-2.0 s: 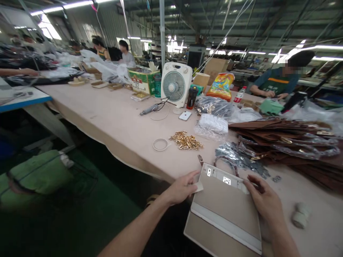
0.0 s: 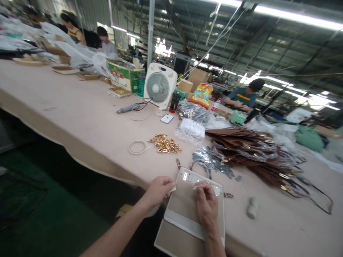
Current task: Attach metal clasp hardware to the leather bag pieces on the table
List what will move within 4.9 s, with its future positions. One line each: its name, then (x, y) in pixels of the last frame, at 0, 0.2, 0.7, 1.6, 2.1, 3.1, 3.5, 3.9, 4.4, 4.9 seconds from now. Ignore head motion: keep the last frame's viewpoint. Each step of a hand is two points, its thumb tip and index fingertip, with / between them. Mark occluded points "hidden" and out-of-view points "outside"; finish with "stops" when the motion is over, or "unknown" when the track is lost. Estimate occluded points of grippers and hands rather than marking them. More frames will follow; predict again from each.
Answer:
left hand: (177, 185)/(176, 189) (179, 184)/(177, 189) (178, 184)/(177, 189) (179, 184)/(179, 185) (177, 188)/(178, 176) (170, 198)/(179, 182) (173, 192)/(172, 199) (174, 190)/(173, 196) (173, 189)/(174, 195) (173, 189)/(176, 192)
right hand: (200, 189)/(197, 190) (217, 183)/(214, 182) (205, 182)/(203, 183) (205, 175)/(202, 175) (196, 181)/(201, 173) (175, 192)/(171, 191) (176, 193)/(173, 194) (179, 191)/(175, 194) (178, 189)/(175, 191) (177, 190)/(175, 191)

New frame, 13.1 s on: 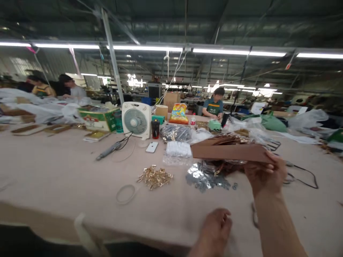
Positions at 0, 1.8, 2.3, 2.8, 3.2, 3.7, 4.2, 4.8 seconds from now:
brown leather bag panel: (230, 151) (193, 252) outside stops
thin tape roll: (126, 194) (126, 194) (126, 194) (140, 213) (145, 220) (146, 219) (143, 217) (138, 217)
left hand: (231, 220)/(231, 217) (188, 216)/(185, 208) (139, 203)/(138, 190) (140, 227)/(146, 222) (148, 235)/(152, 228) (147, 233)/(150, 226) (147, 229)/(150, 221) (153, 222)/(154, 223)

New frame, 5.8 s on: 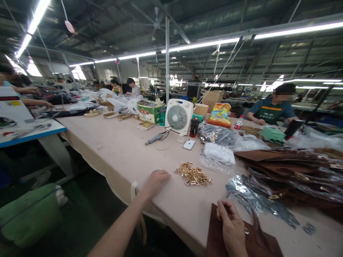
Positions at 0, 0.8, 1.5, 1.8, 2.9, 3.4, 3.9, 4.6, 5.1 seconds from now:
thin tape roll: (168, 189) (157, 176) stops
left hand: (168, 178)/(172, 178) (200, 178)/(198, 167) (207, 197)/(207, 185) (201, 196)/(203, 196) (215, 195)/(212, 180) (210, 195)/(214, 190) (207, 194)/(214, 190) (195, 192)/(198, 190) (200, 182)/(201, 177)
right hand: (219, 204)/(219, 204) (221, 204)/(219, 205) (218, 205)/(218, 205) (218, 203)/(217, 205) (219, 204)/(219, 205) (220, 203)/(219, 204) (222, 203)/(220, 205) (226, 204)/(224, 204) (251, 215)/(248, 217)

